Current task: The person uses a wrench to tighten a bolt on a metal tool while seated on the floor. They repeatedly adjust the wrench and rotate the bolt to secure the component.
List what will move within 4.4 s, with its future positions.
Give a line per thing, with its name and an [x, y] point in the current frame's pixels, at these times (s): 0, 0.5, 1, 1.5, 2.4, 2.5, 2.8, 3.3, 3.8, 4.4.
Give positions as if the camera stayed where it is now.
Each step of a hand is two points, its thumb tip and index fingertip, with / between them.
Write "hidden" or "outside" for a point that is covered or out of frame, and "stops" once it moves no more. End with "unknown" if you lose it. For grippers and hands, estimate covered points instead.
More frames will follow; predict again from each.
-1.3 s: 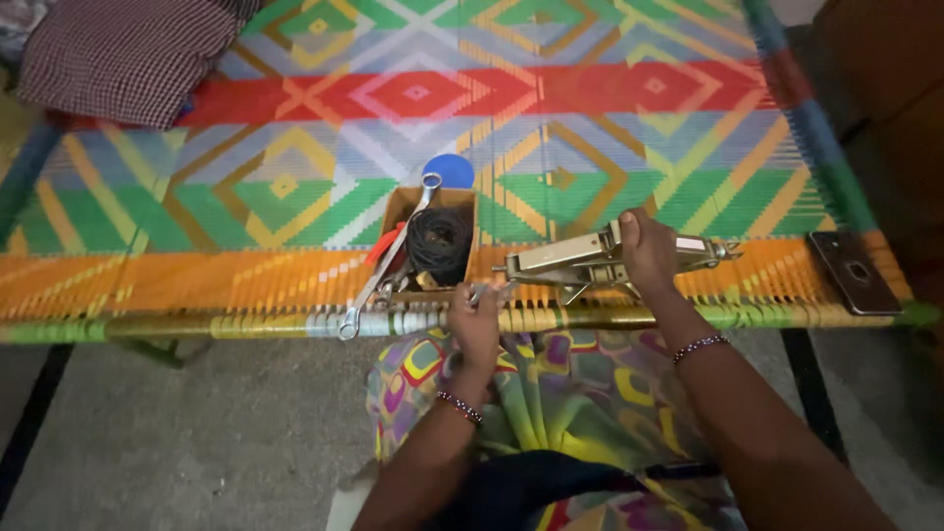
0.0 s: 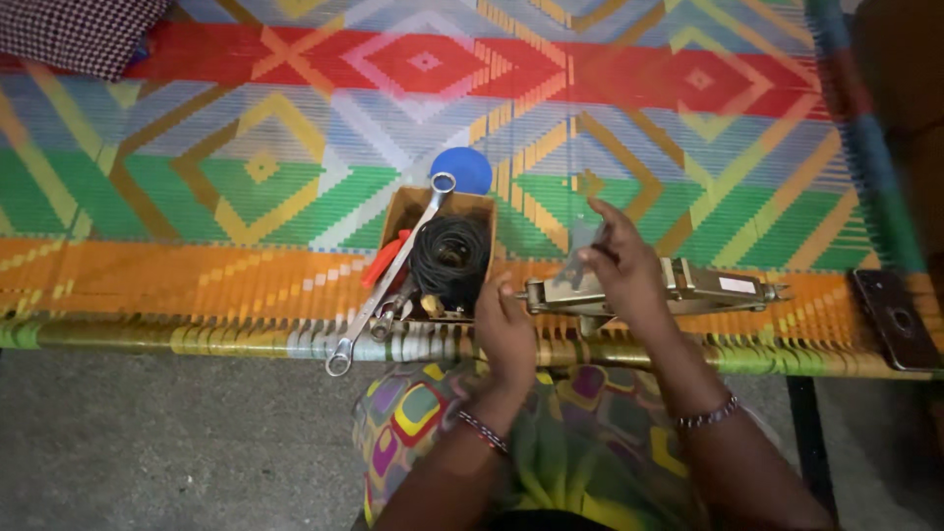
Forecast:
small steel wrench: [578, 258] [545, 245] [538, 257] [535, 258] [532, 278] [533, 278] [533, 276] [537, 280] [583, 297] [578, 299]
left hand: [506, 291]/[503, 279] [515, 302]/[522, 294] [505, 288]/[523, 280] [506, 287]/[524, 281] [509, 287]/[528, 277] [510, 287]/[529, 277] [514, 287]/[530, 283] [521, 284]/[530, 276] stops
right hand: [581, 257]/[594, 205] [553, 241]/[545, 205] [548, 248]/[531, 213] [543, 251]/[526, 225] [526, 263]/[512, 244] [527, 262]/[516, 247] [528, 258]/[518, 250] [544, 275]/[532, 258] [598, 287]/[595, 281] [598, 301]/[596, 294]

